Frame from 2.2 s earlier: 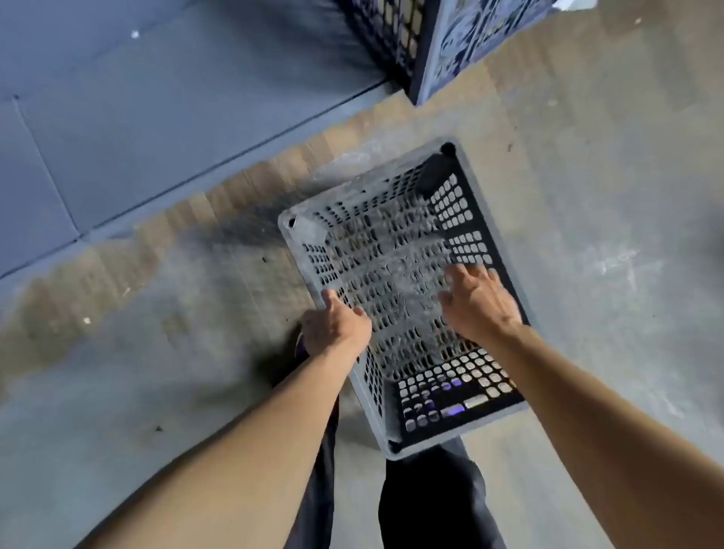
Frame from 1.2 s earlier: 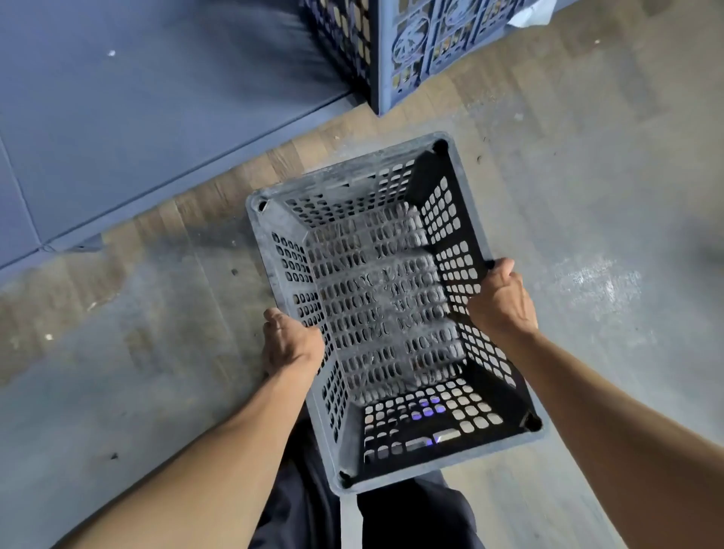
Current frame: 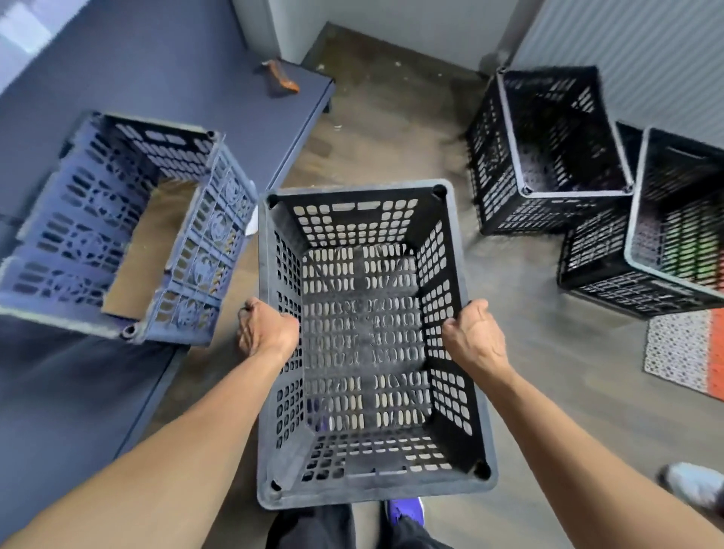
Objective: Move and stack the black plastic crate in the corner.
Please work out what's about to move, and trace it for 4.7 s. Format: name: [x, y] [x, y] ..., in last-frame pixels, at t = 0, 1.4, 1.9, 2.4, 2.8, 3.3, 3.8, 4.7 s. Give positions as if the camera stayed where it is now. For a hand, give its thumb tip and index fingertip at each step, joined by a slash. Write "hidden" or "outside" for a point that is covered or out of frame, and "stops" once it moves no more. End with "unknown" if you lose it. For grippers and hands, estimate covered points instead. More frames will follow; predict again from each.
black plastic crate with rounded rim: [371, 340] [419, 141] [408, 82] [411, 42] [422, 8] outside [396, 17] [373, 34]
left hand: [278, 318]/[253, 309] [346, 88]/[324, 87] [345, 21]/[327, 25] outside outside outside outside/[340, 5] [368, 22]/[349, 40]
right hand: [465, 309]/[460, 323] [507, 106]/[509, 112] [490, 49]/[490, 47] outside outside outside outside outside

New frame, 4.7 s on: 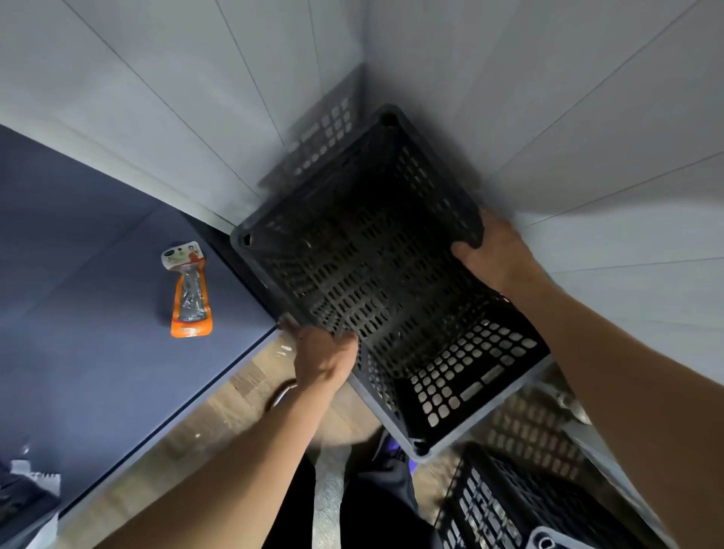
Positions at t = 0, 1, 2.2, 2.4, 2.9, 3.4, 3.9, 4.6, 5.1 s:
black plastic crate with rounded rim: [385, 283] [343, 158] stops
black plastic crate with corner posts: [520, 509] [520, 509] [520, 509] [520, 509] [520, 509] [520, 509] [484, 548] [477, 538] [456, 535]
left hand: [349, 333]/[308, 331] [462, 373]/[439, 317] outside outside outside outside outside outside outside
right hand: [448, 241]/[469, 214] [506, 361]/[510, 317] outside outside outside outside outside outside outside

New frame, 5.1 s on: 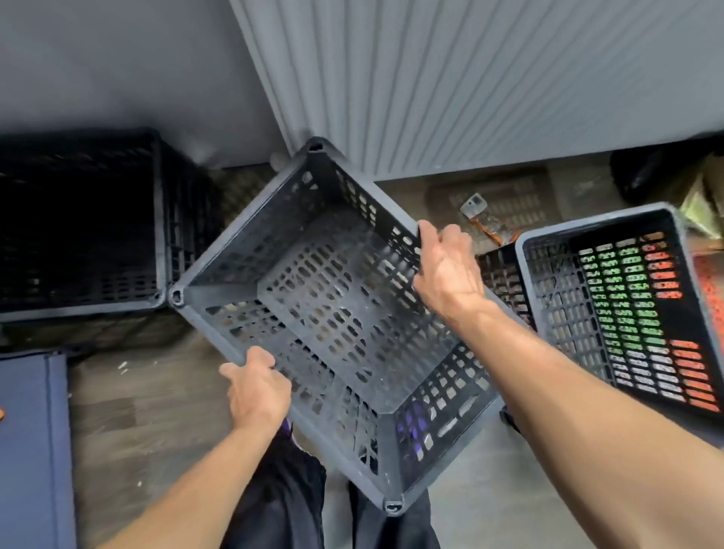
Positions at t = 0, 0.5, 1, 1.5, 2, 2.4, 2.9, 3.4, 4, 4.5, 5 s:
black plastic crate with corner posts: [348, 323] [281, 337] [265, 375] [193, 384] [55, 377] outside outside outside outside outside outside
left hand: [267, 372]/[270, 363] [135, 384]/[147, 377] [37, 458]/[56, 430] outside outside outside outside outside outside outside outside
right hand: [424, 271]/[424, 234] [364, 235]/[350, 180] [363, 223]/[332, 160] [286, 197]/[243, 113] [41, 183]/outside outside outside outside outside outside outside

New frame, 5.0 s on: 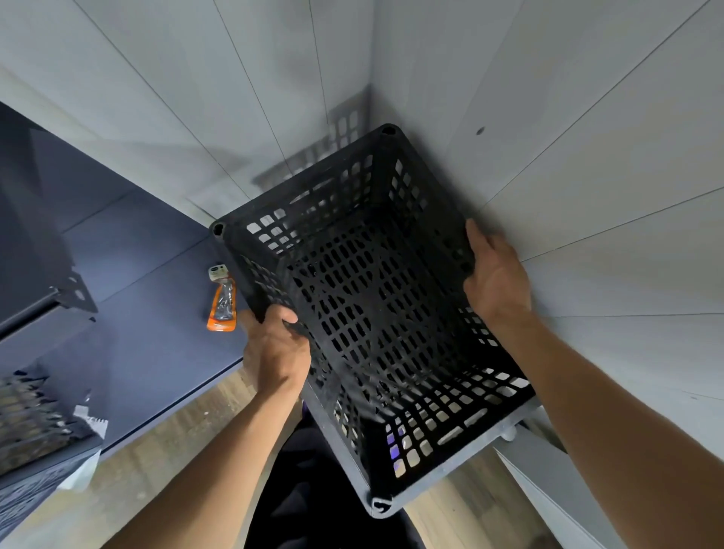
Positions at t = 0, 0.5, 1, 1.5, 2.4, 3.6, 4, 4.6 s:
black plastic crate with corner posts: [376, 315] [378, 318] [378, 311] [379, 311] [389, 308] [387, 310] [379, 307] [374, 308]
left hand: [288, 335]/[290, 316] [339, 397]/[274, 352] [344, 425]/[309, 376] [342, 424]/[305, 375] [352, 410]/[297, 369] [345, 409]/[298, 355] [312, 360]/[308, 316] [307, 349]/[307, 346]
right hand: [472, 276]/[474, 218] [490, 332]/[507, 260] [529, 350]/[532, 289] [526, 359]/[528, 296] [539, 344]/[537, 288] [514, 396]/[562, 351] [468, 428]/[531, 403] [411, 476]/[470, 459]

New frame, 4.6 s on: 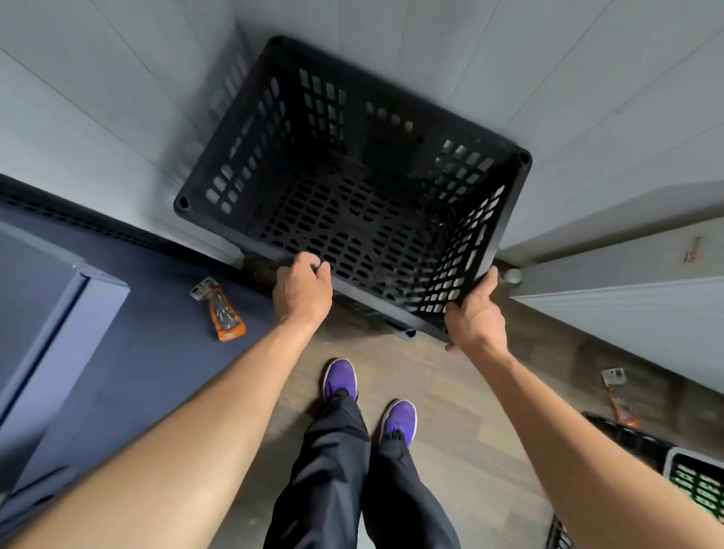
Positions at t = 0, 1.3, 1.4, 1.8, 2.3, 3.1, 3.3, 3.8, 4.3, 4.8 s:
black plastic crate with corner posts: [356, 198] [369, 226] [369, 225] [389, 233] [355, 224] [368, 224] [365, 223] [353, 223] [358, 222] [359, 219]
left hand: [322, 263]/[321, 265] [361, 290]/[367, 302] [357, 290]/[363, 296] [372, 292]/[377, 296] [346, 295]/[357, 297] [355, 292]/[364, 291] [351, 289]/[361, 289] [353, 293]/[358, 295] [359, 295]/[361, 297] [360, 295]/[362, 298]
right hand: [460, 310]/[495, 272] [461, 312]/[476, 290] [462, 312]/[475, 292] [481, 328]/[487, 313] [448, 309]/[465, 291] [461, 324]/[471, 308] [453, 313]/[471, 295] [452, 310]/[471, 289] [469, 325]/[473, 308] [469, 324]/[474, 312]

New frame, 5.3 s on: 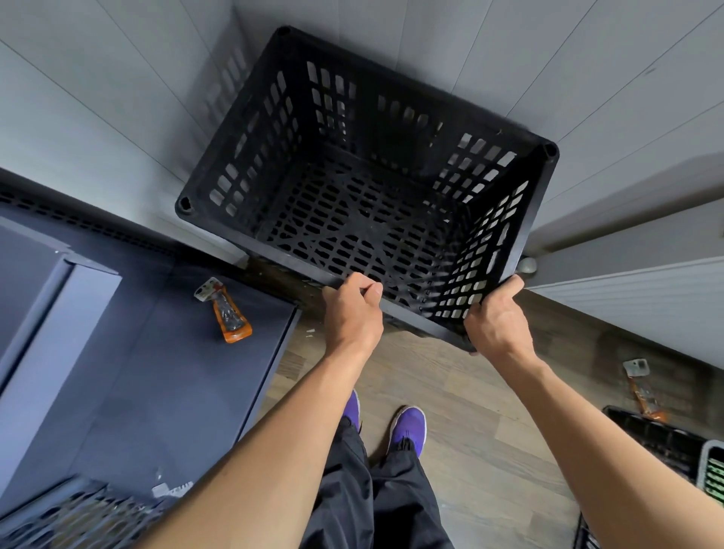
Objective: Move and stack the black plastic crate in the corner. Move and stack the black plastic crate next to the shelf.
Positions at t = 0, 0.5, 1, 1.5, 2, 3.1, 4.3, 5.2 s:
black plastic crate with corner posts: [364, 198] [367, 201] [326, 180] [326, 180] [326, 180] hidden hidden hidden
black plastic crate with scuffed grey rim: [667, 464] [667, 464] [667, 464] [667, 464] [667, 464] [667, 464] [667, 464] outside
left hand: [373, 283]/[378, 286] [394, 293]/[397, 288] [495, 375]/[489, 381] [630, 490]/[610, 482] outside outside/[690, 526] outside outside/[681, 536]
right hand: [482, 303]/[499, 286] [475, 298]/[489, 302] [515, 371]/[514, 399] [651, 513]/[632, 508] outside outside outside outside

